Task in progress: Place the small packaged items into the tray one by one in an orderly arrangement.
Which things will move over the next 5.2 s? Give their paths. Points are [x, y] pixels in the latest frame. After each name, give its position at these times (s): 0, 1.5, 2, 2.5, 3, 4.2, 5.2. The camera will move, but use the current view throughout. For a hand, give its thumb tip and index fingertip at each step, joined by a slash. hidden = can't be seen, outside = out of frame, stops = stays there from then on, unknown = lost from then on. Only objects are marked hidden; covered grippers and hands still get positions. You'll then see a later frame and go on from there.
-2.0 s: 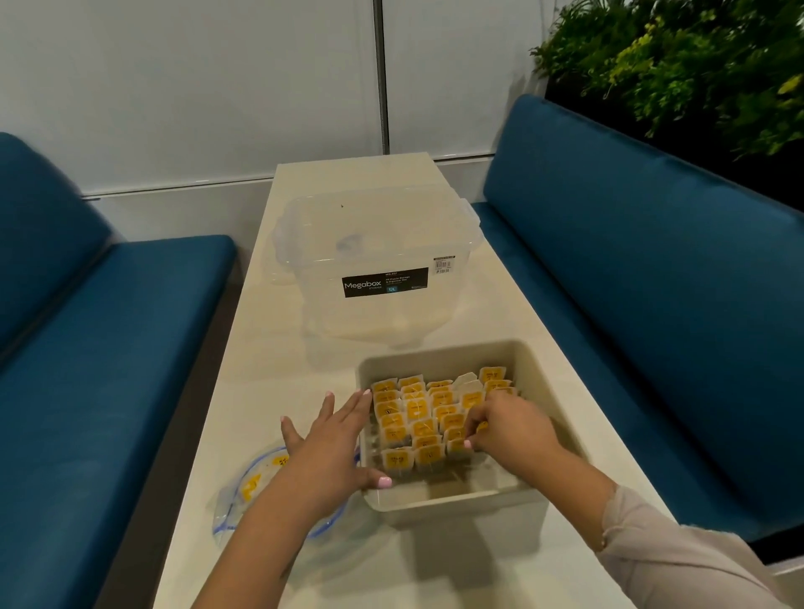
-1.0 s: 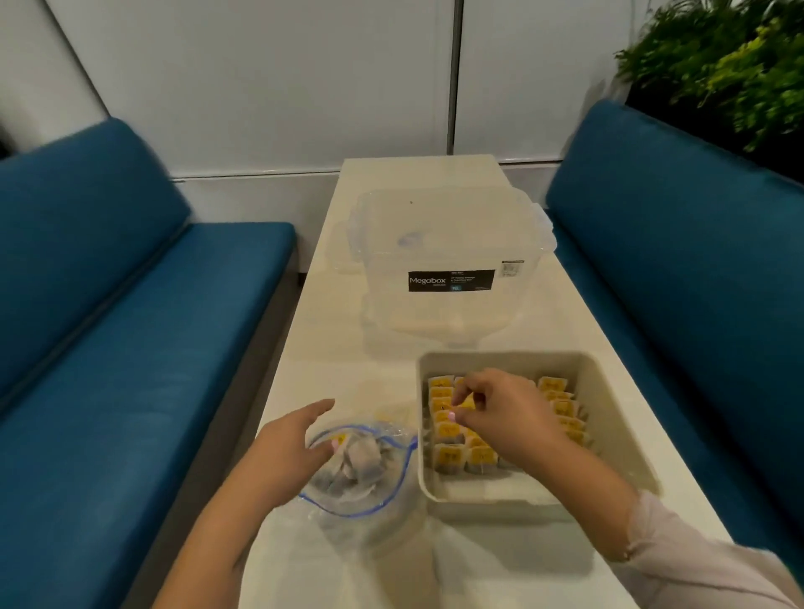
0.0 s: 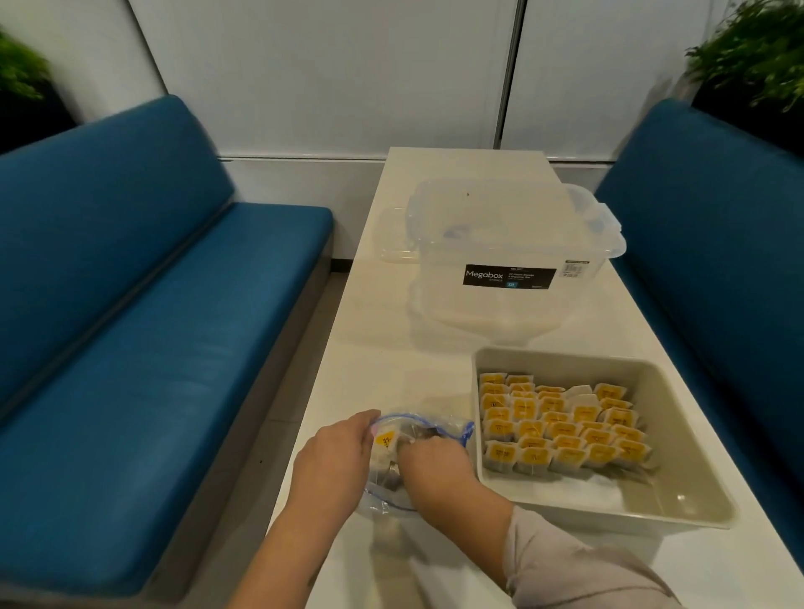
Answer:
clear zip bag with blue seal: [400, 462] [442, 470] stops
tea bag with yellow tag: hidden [407, 404] [428, 410] [471, 388] [475, 388] [473, 371] [571, 393]
left hand: [371, 418]/[381, 405] [395, 381]/[397, 389] [425, 379]/[420, 375] [448, 399]/[434, 369] [456, 411]/[444, 384] [478, 398]/[449, 374] [529, 424]/[532, 369]
right hand: [415, 463]/[409, 436] [410, 409]/[406, 415] [425, 413]/[428, 416] [465, 387]/[474, 404] [470, 383]/[465, 394] [469, 371]/[473, 387] [577, 387]/[584, 384]

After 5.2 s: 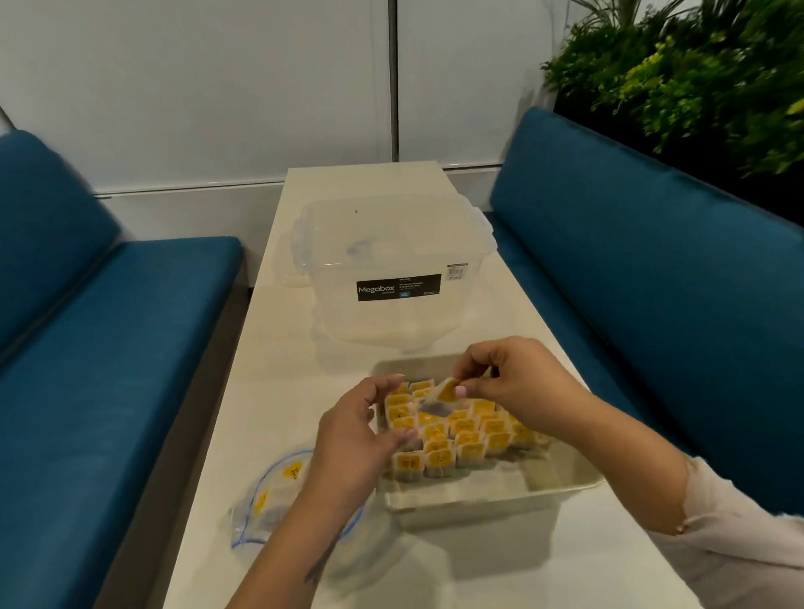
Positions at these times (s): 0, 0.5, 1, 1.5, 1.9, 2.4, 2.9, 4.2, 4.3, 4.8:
clear zip bag with blue seal: [276, 500] [276, 500] [276, 500] [276, 500] [276, 500] [254, 524] [257, 520] [308, 515] stops
tea bag with yellow tag: [443, 397] [506, 452] [497, 455] stops
tea bag with yellow tag: hidden hidden hidden hidden hidden hidden hidden [327, 404] [334, 403] [343, 405]
left hand: [416, 433]/[409, 380] [384, 448]/[408, 407] [380, 449]/[405, 410] [336, 426]/[363, 401] [287, 474]/[277, 446] [275, 470]/[279, 463] [275, 464]/[277, 449] [324, 401]/[329, 411] [330, 400]/[334, 409] [334, 398]/[344, 404]
right hand: [450, 389]/[451, 386] [510, 437]/[513, 437] [496, 441]/[501, 439] [484, 436]/[490, 424] [345, 443]/[346, 430] [332, 497]/[325, 478] [326, 492]/[322, 483] [330, 436]/[345, 426] [342, 427]/[352, 429] [355, 429]/[375, 420]

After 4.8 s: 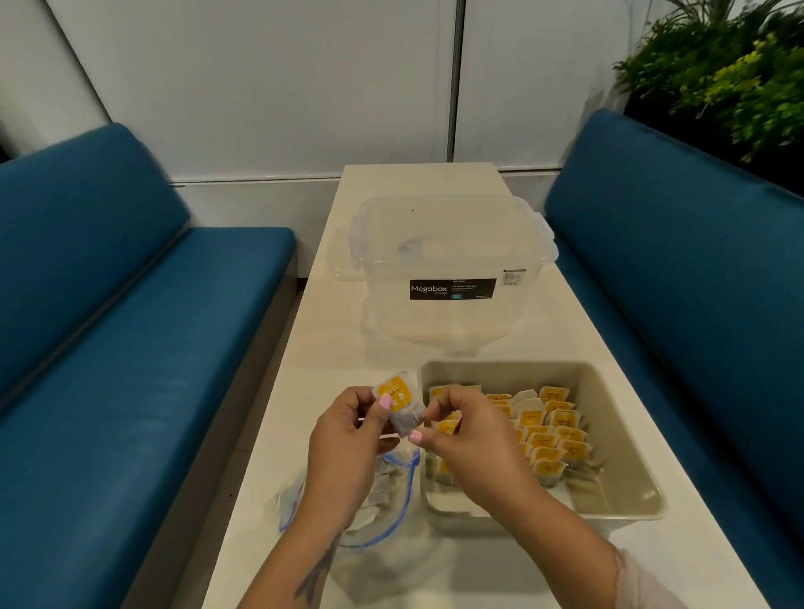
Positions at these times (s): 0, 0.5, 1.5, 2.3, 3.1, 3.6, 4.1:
clear zip bag with blue seal: [377, 502] [377, 502] [377, 502] [377, 502] [323, 506] [309, 493] [360, 501]
tea bag with yellow tag: [398, 401] [486, 413] [583, 473] hidden [581, 471] stops
tea bag with yellow tag: hidden hidden hidden hidden hidden [332, 476] [371, 449]
left hand: [387, 393]/[396, 400] [472, 412]/[480, 402] [432, 449]/[460, 421] [325, 439]/[339, 419] [308, 480]/[321, 458] [308, 467]/[320, 452] [361, 446]/[359, 424]
right hand: [406, 426]/[426, 419] [493, 405]/[490, 402] [574, 445]/[585, 440] [501, 415]/[504, 408] [342, 488]/[339, 481] [329, 478]/[326, 480] [380, 425]/[383, 423]

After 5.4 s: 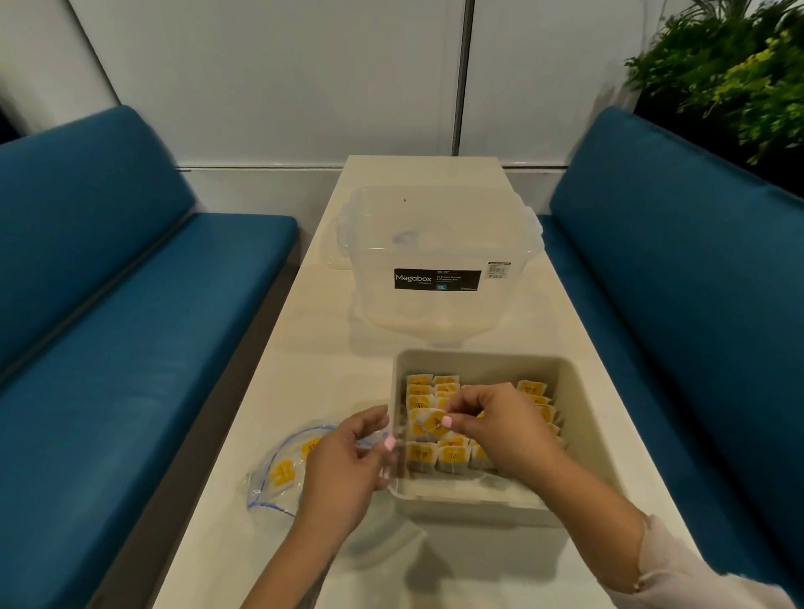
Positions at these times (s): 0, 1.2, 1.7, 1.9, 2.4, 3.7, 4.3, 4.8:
clear zip bag with blue seal: [291, 473] [291, 473] [291, 473] [292, 474] [272, 477] [292, 476] [318, 474] [321, 474]
tea bag with yellow tag: [430, 424] [416, 466] stops
tea bag with yellow tag: hidden hidden [311, 449] [311, 449] [309, 464] [347, 440] [462, 459] [452, 468]
left hand: [393, 435]/[389, 405] [358, 440]/[364, 414] [299, 447]/[295, 412] [292, 437]/[296, 426] [288, 443]/[291, 440] [303, 441]/[304, 421] [313, 441]/[321, 417] [314, 439]/[320, 417]
right hand: [439, 413]/[439, 415] [413, 451]/[414, 438] [384, 421]/[392, 415] [348, 422]/[350, 418] [327, 475]/[325, 469] [361, 418]/[357, 422] [466, 443]/[458, 443] [468, 450]/[453, 454]

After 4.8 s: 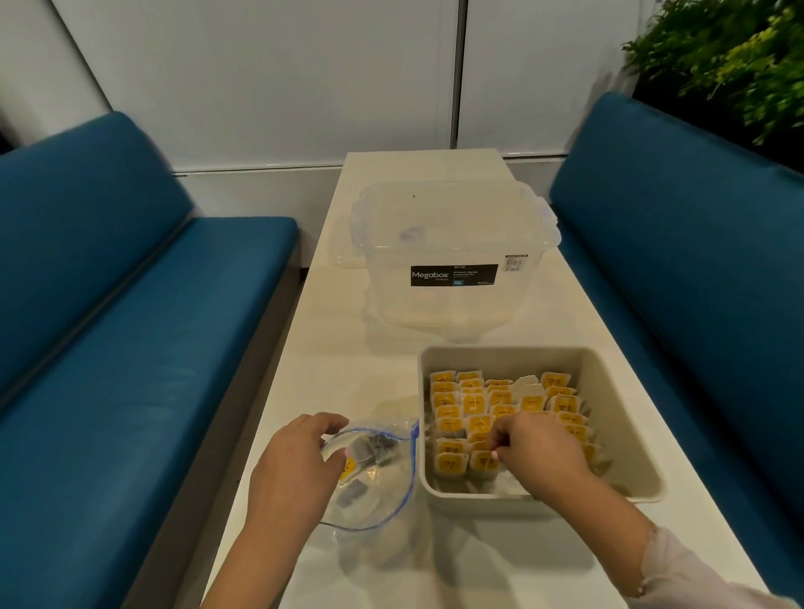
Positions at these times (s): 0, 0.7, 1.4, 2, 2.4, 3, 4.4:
clear zip bag with blue seal: [369, 478] [363, 479] [345, 493] [343, 488] [351, 488] [358, 479] [362, 480]
tea bag with yellow tag: [354, 462] [354, 462] [344, 478] [336, 490] [350, 476] [476, 407] [520, 465]
left hand: [348, 442]/[352, 419] [329, 450]/[342, 423] [315, 450]/[331, 434] [313, 443]/[329, 427] [328, 438]/[346, 422] [319, 438]/[331, 424] [323, 444]/[329, 429]
right hand: [500, 445]/[485, 450] [453, 434]/[459, 431] [340, 482]/[335, 461] [344, 492]/[342, 455] [358, 476]/[349, 465] [473, 415]/[474, 404] [522, 454]/[526, 456]

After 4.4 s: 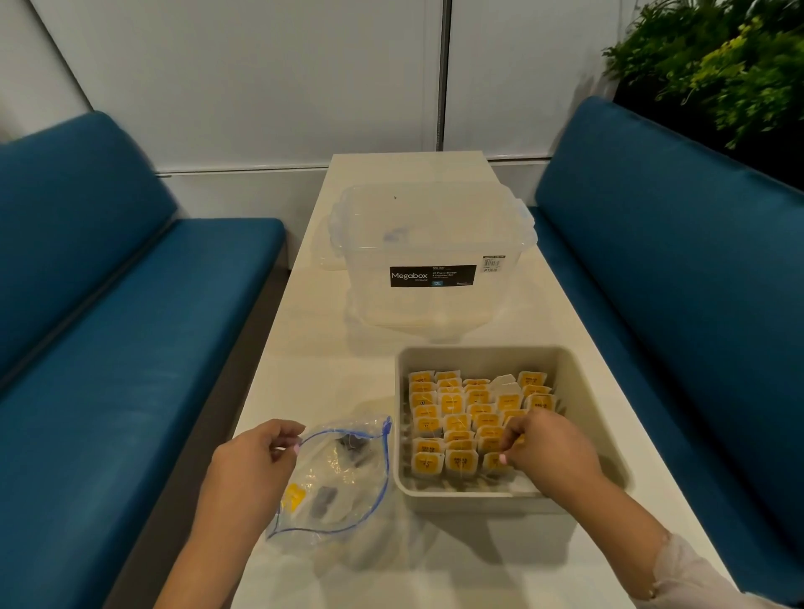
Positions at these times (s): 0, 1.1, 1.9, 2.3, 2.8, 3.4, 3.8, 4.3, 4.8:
clear zip bag with blue seal: [335, 481] [312, 482] [292, 502] [294, 503] [316, 511] stops
plain white tea bag: [353, 443] [353, 443] [327, 483] [313, 504] [337, 457] [403, 414] [516, 413] [535, 466] [527, 464]
left hand: [298, 445]/[304, 430] [288, 437]/[298, 426] [288, 451]/[302, 435] [288, 447]/[302, 432] [304, 418]/[319, 413] [400, 422]/[391, 396] [445, 449]/[445, 406] [445, 453]/[449, 414] [441, 452]/[447, 417]
right hand: [497, 452]/[500, 454] [360, 441]/[355, 436] [323, 515]/[323, 501] [313, 497]/[319, 485] [319, 437]/[317, 422] [405, 389]/[405, 389] [523, 395]/[518, 396] [538, 443]/[534, 446] [525, 439]/[521, 438]

